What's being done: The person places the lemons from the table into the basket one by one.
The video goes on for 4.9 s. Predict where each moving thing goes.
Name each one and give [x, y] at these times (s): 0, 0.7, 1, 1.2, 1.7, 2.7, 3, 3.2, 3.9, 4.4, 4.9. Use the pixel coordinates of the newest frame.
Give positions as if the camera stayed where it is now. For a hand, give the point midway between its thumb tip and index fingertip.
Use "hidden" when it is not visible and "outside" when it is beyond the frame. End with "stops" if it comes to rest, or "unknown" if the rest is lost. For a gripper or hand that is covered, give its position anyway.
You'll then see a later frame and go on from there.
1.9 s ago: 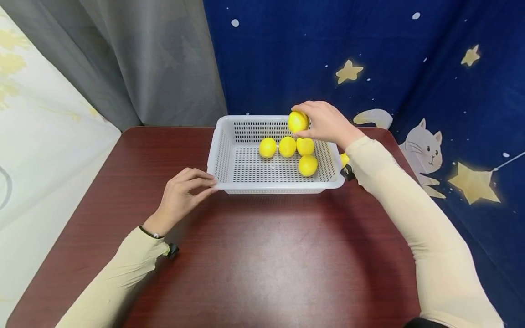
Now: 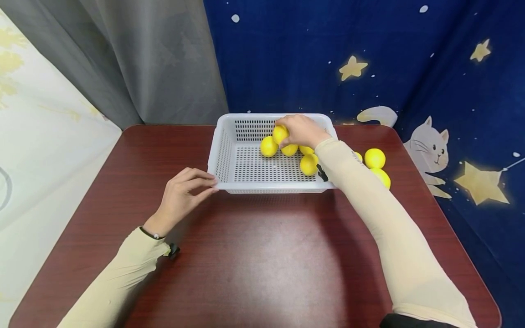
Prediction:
yellow lemon: [281, 135] [278, 139] [277, 140] [276, 142] [274, 143] stops
right hand: [272, 135] [268, 140] [268, 141] [267, 141] [265, 144] stops

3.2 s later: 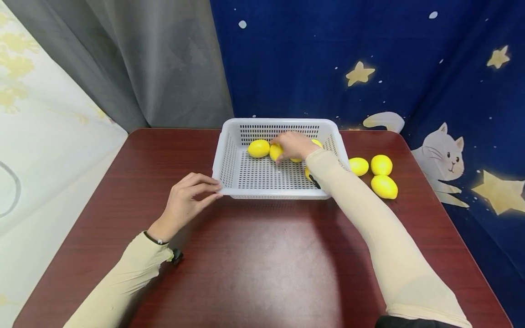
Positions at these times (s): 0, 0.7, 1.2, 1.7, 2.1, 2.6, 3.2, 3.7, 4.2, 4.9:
right hand: [268, 154] [268, 153] [268, 153] [269, 152] [270, 148] [275, 138] [285, 134] [301, 136] [314, 137] [334, 132]

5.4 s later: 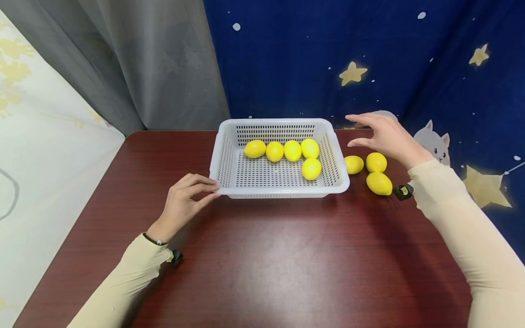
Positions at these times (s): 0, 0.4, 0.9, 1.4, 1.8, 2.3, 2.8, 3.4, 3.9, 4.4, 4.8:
right hand: [343, 131] [348, 134] [350, 142] [349, 150] [347, 156] [345, 161] [345, 163] [343, 165] [344, 164] [346, 163] [350, 159]

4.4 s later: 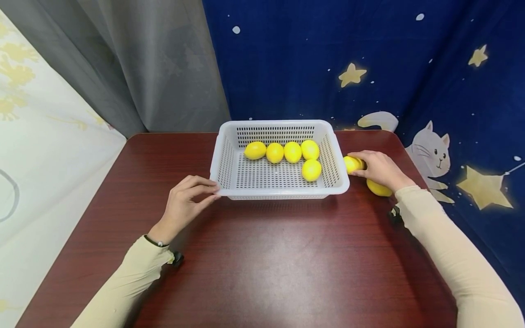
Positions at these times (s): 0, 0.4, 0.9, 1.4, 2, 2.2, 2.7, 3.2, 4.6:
yellow lemon: [354, 164] [355, 161] [358, 155] [364, 143] [362, 145] [362, 143] [358, 140] [353, 139] [338, 138]
right hand: [346, 164] [350, 160] [354, 153] [359, 143] [358, 143] [357, 142] [354, 139] [349, 138] [335, 139]

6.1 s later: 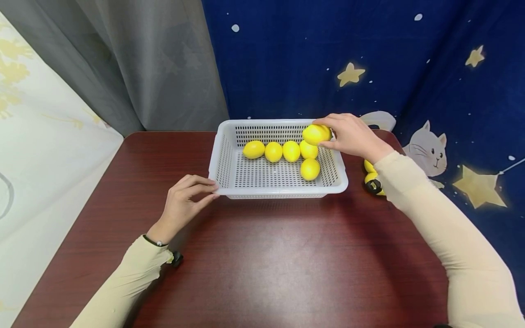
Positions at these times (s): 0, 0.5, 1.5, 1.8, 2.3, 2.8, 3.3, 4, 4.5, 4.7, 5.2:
yellow lemon: [317, 134] [310, 134] [292, 135] [289, 134] [280, 135] [270, 134] [259, 140] [249, 151] [246, 155] stops
right hand: [312, 133] [305, 133] [286, 134] [282, 134] [274, 135] [263, 134] [252, 141] [242, 152] [237, 155] stops

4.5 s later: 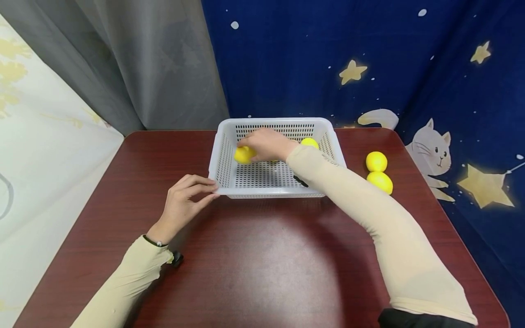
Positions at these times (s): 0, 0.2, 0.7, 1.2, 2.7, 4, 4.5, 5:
yellow lemon: [245, 155] [244, 155] [242, 157] [240, 159] [240, 164] [245, 170] stops
right hand: [237, 154] [237, 154] [235, 156] [234, 159] [233, 163] [239, 156] [249, 144] [259, 142]

